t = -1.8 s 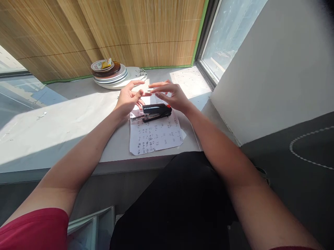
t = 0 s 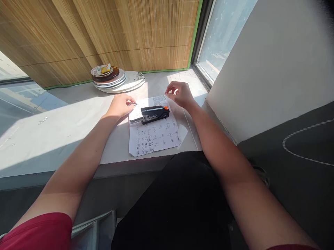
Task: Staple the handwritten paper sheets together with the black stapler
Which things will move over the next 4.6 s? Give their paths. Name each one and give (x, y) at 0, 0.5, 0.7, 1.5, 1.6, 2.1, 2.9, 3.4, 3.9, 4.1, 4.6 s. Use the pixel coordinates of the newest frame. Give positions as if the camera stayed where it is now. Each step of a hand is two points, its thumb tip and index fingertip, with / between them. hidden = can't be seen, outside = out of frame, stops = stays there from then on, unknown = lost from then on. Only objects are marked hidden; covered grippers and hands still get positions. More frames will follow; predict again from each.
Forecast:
black stapler: (154, 113) (155, 114) (155, 114) (158, 104) (159, 103) (159, 103) (159, 101) (160, 99) (165, 97) (166, 97) (158, 100)
small strip of staples: (135, 104) (135, 91) (134, 91) (138, 97) (140, 98) hidden hidden hidden hidden hidden hidden
left hand: (132, 108)/(136, 104) (137, 95)/(135, 93) (136, 94)/(131, 93) (142, 95)/(140, 95) (141, 96)/(141, 95) (147, 100)/(146, 96) (149, 107)/(149, 102) (150, 106)/(150, 101) (144, 105)/(144, 100) (145, 104)/(144, 100) (150, 106)/(147, 104)
right hand: (164, 95)/(164, 93) (153, 111)/(150, 106) (153, 111)/(150, 105) (156, 109)/(156, 104) (156, 107)/(157, 102) (158, 107)/(157, 102) (157, 106)/(157, 100) (157, 105)/(158, 98) (162, 102)/(162, 96) (162, 101)/(162, 94) (155, 105)/(154, 96)

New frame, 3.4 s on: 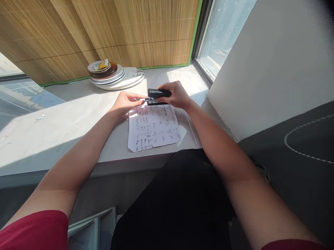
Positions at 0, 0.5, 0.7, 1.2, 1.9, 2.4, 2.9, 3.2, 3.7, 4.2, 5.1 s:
black stapler: (159, 96) (164, 94) (165, 94) (157, 97) (155, 97) (173, 84) (172, 93) (169, 94) (165, 97) stops
handwritten paper sheets: (153, 124) (153, 124) (153, 124) (153, 124) (153, 124) (144, 127) (140, 129) (140, 130) (143, 130) stops
left hand: (148, 103)/(148, 98) (143, 102)/(143, 96) (143, 101)/(143, 97) (148, 102)/(145, 101) (150, 102)/(144, 101) (149, 109)/(150, 110) (153, 112)/(157, 106) (154, 114)/(160, 107) (157, 116)/(163, 106) stops
right hand: (156, 102)/(157, 95) (160, 98)/(161, 92) (161, 97)/(161, 91) (153, 102)/(152, 93) (153, 102)/(152, 93) (167, 84)/(171, 82) (166, 95)/(167, 92) (163, 97)/(162, 92) (160, 98)/(153, 94) stops

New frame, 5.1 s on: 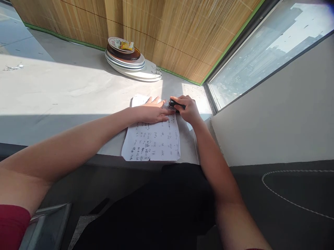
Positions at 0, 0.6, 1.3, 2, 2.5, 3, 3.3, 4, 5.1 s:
black stapler: (176, 105) (176, 105) (172, 107) (183, 103) (184, 103) (185, 102) (184, 103) (184, 102) (173, 98)
handwritten paper sheets: (152, 131) (152, 131) (153, 131) (151, 131) (152, 132) (151, 134) (152, 135) (154, 137) (156, 134)
left hand: (167, 121)/(175, 114) (166, 120)/(175, 113) (168, 119)/(175, 114) (164, 116)/(170, 110) (164, 115)/(168, 112) (162, 111)/(170, 111) (161, 112)/(169, 113) (156, 113)/(169, 112) (154, 92)/(155, 93)
right hand: (173, 105)/(168, 99) (172, 106)/(168, 99) (171, 109)/(166, 103) (179, 106)/(179, 98) (180, 105)/(181, 99) (181, 105)/(182, 98) (179, 105)/(181, 98) (179, 104)/(182, 99) (170, 101)/(172, 98)

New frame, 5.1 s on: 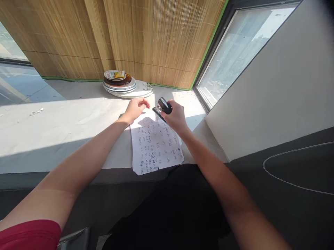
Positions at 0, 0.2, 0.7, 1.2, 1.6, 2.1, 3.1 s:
black stapler: (163, 108) (148, 115) (175, 117) (178, 121) (147, 119) (122, 121) (154, 121)
handwritten paper sheets: (155, 142) (152, 144) (176, 140) (177, 140) (144, 142) (126, 146) (151, 140)
left hand: (147, 107)/(148, 107) (142, 101)/(142, 103) (143, 106)/(145, 106) unknown
right hand: (162, 112)/(163, 109) (152, 121)/(151, 117) (172, 119)/(176, 117) (174, 120)/(173, 115) (148, 112)/(147, 111) (130, 113)/(129, 107) (159, 107)/(161, 115)

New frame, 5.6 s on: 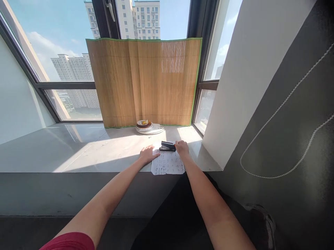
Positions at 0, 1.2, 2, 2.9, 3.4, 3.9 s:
black stapler: (168, 147) (166, 139) (159, 143) (172, 147) stops
left hand: (159, 153)/(156, 148) (157, 146)/(154, 143) (141, 145)/(148, 140) (143, 144)/(152, 141) (145, 143)/(153, 140) (148, 143)/(154, 143)
right hand: (178, 141)/(176, 147) (169, 143)/(169, 142) (164, 145)/(159, 145) (154, 150)/(151, 149) (159, 145)/(156, 146) unknown

